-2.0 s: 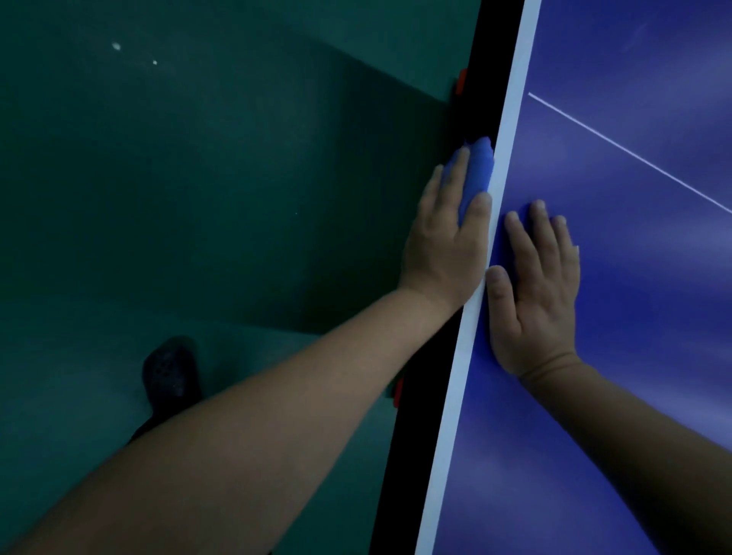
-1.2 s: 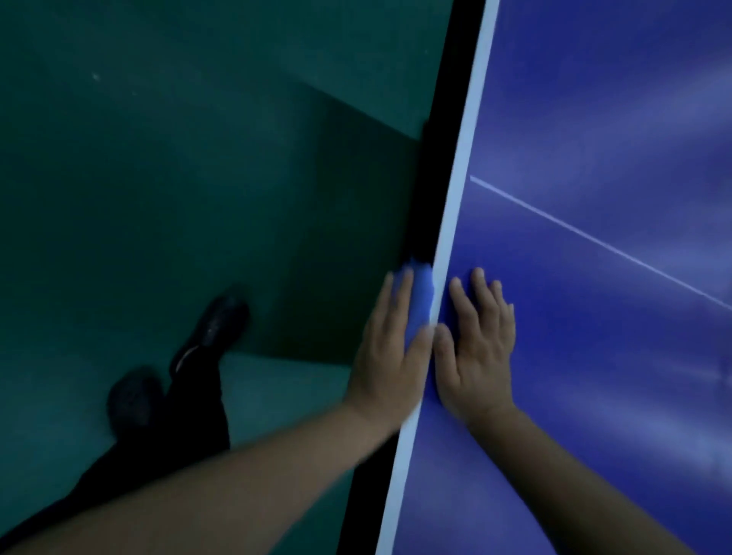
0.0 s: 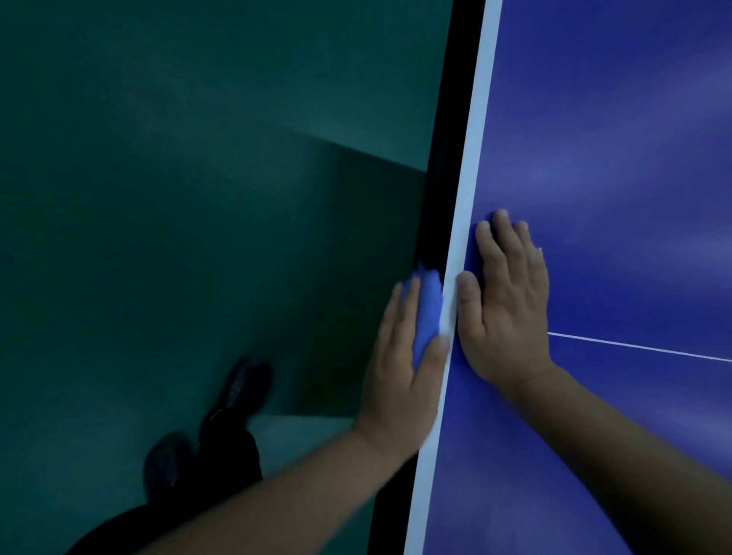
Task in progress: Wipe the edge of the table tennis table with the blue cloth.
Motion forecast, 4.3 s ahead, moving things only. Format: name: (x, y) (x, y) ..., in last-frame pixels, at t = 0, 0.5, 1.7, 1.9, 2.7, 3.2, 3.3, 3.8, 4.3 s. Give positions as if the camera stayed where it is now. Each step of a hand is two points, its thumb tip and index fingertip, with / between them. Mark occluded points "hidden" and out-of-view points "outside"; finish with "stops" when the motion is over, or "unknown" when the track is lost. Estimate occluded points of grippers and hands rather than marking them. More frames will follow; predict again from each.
blue cloth: (426, 315) (440, 226) (523, 237) (546, 271) (561, 204) (403, 264) (419, 310) (425, 323) (434, 236)
left hand: (446, 329)/(420, 275) (453, 242)/(430, 196) (547, 259)/(528, 218) (569, 310)/(565, 271) (404, 259)/(397, 221) (402, 285)/(407, 264) (419, 285)/(409, 267) (443, 346)/(414, 294) (444, 244)/(423, 203)
right hand: (469, 270)/(487, 222) (470, 270)/(488, 223) (556, 283)/(567, 239) (530, 294)/(530, 266) (552, 223)/(576, 196) (402, 315)/(407, 261) (441, 283)/(439, 235) (486, 193)/(498, 152) (483, 192)/(496, 154)

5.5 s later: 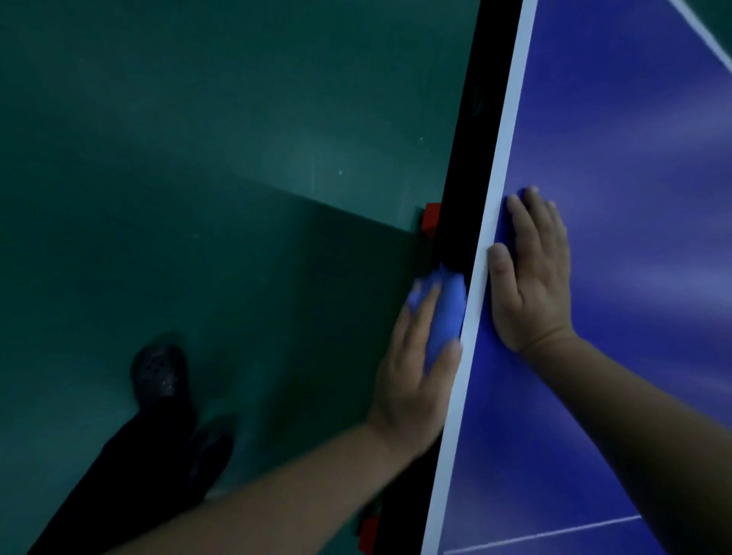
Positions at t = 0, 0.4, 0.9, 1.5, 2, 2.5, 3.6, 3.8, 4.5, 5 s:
blue cloth: (445, 315) (457, 199) (452, 231) (450, 202) (458, 252) (466, 186) (476, 101) (473, 100) outside outside
left hand: (457, 337)/(435, 283) (460, 212)/(443, 175) (463, 236)/(443, 197) (454, 208)/(440, 177) (482, 258)/(451, 220) (489, 201)/(460, 163) (475, 113)/(456, 86) (479, 100)/(452, 80) outside outside
right hand: (501, 242)/(518, 197) (498, 241)/(515, 195) (495, 241)/(511, 198) (498, 241)/(512, 197) (496, 234)/(505, 197) (543, 40)/(558, 8) (544, 38)/(559, 8) (542, 38)/(556, 11) outside outside

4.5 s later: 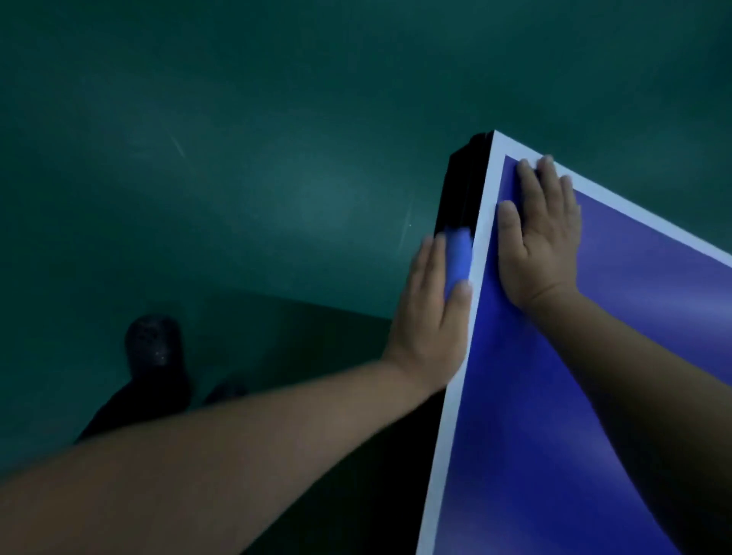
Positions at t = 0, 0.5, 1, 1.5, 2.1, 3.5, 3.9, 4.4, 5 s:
blue cloth: (457, 261) (447, 278) (458, 251) (450, 229) (449, 173) (443, 157) (490, 120) (525, 134) (582, 173)
left hand: (461, 277)/(436, 232) (457, 289)/(436, 249) (465, 256)/(442, 229) (453, 235)/(435, 208) (440, 181)/(436, 166) (438, 166)/(431, 145) (494, 108)/(502, 100) (516, 135)/(544, 128) (592, 164)/(593, 177)
right hand: (511, 206)/(528, 168) (507, 206)/(529, 166) (508, 206)/(529, 167) (509, 207)/(529, 168) (510, 209)/(529, 171) (509, 209)/(528, 173) (509, 200)/(533, 176) (580, 193)/(597, 223) (601, 201)/(620, 235)

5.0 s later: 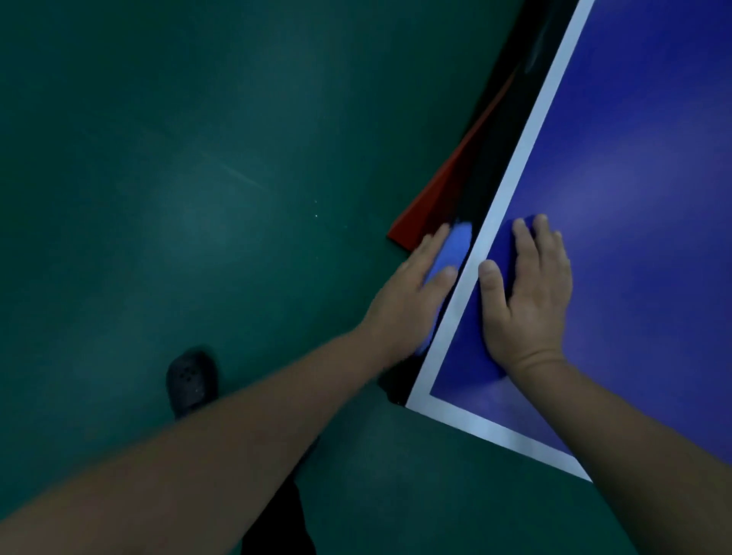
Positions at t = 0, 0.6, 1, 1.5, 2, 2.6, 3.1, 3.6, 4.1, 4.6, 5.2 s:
blue cloth: (450, 259) (427, 330) (455, 234) (474, 216) (479, 202) (493, 191) (495, 165) (504, 139) (518, 98) (523, 79) (537, 67)
left hand: (456, 266)/(448, 219) (433, 351)/(431, 298) (455, 242)/(448, 211) (474, 229)/(465, 189) (483, 208)/(467, 176) (494, 202)/(475, 167) (511, 175)/(489, 136) (515, 154)/(495, 120) (527, 95)/(500, 94) (514, 87)/(512, 100) (537, 82)/(525, 53)
right hand: (492, 259)/(522, 220) (495, 257)/(526, 222) (494, 258)/(525, 220) (493, 258)/(525, 221) (494, 259)/(526, 220) (492, 259)/(520, 225) (576, 75)/(596, 58) (575, 80)/(595, 61) (574, 81)/(594, 66) stops

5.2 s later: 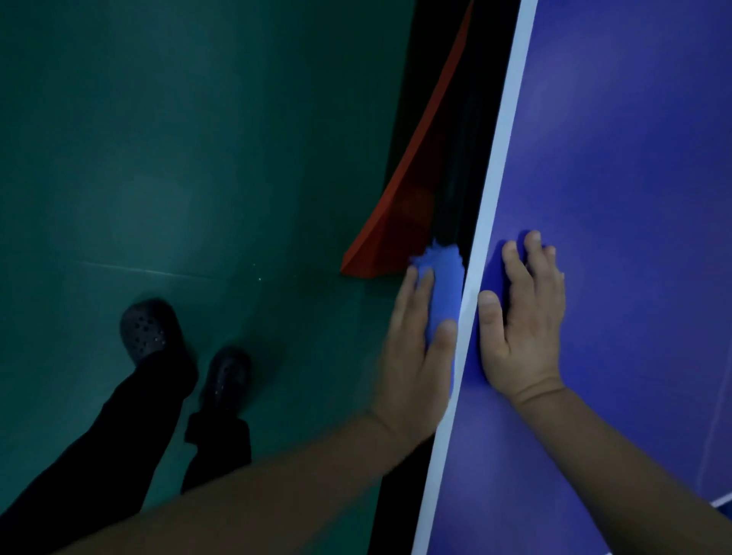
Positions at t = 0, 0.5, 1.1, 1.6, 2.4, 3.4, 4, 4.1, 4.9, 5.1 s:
blue cloth: (445, 292) (468, 201) (480, 129) (481, 53) (446, 236) (501, 27) outside outside outside outside
left hand: (448, 318)/(429, 265) (469, 234)/(451, 179) (484, 158)/(468, 102) (479, 70)/(461, 39) (461, 262)/(443, 213) (508, 50)/(500, 7) outside (530, 12)/outside outside outside
right hand: (490, 286)/(512, 242) (539, 128)/(553, 96) (539, 123)/(555, 88) (537, 127)/(555, 91) (536, 130)/(555, 94) (532, 129)/(546, 96) outside outside outside outside

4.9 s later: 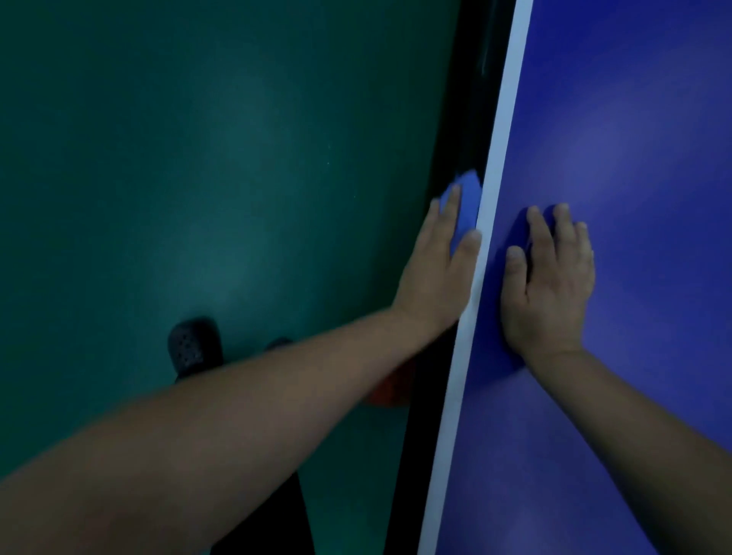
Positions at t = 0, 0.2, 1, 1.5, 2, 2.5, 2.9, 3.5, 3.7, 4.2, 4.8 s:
blue cloth: (464, 208) (460, 235) (460, 220) (474, 162) (480, 112) (487, 68) (495, 26) outside outside outside outside
left hand: (467, 230)/(448, 190) (466, 260)/(446, 215) (479, 241)/(455, 191) (500, 192)/(475, 137) (502, 136)/(480, 82) (495, 88)/(478, 53) (504, 43)/(480, 23) outside outside outside outside
right hand: (522, 248)/(542, 211) (520, 248)/(539, 212) (543, 103)/(559, 77) (546, 85)/(564, 58) (545, 84)/(564, 58) (543, 86)/(563, 59) (543, 85)/(562, 60) (551, 17)/(552, 4) outside outside outside

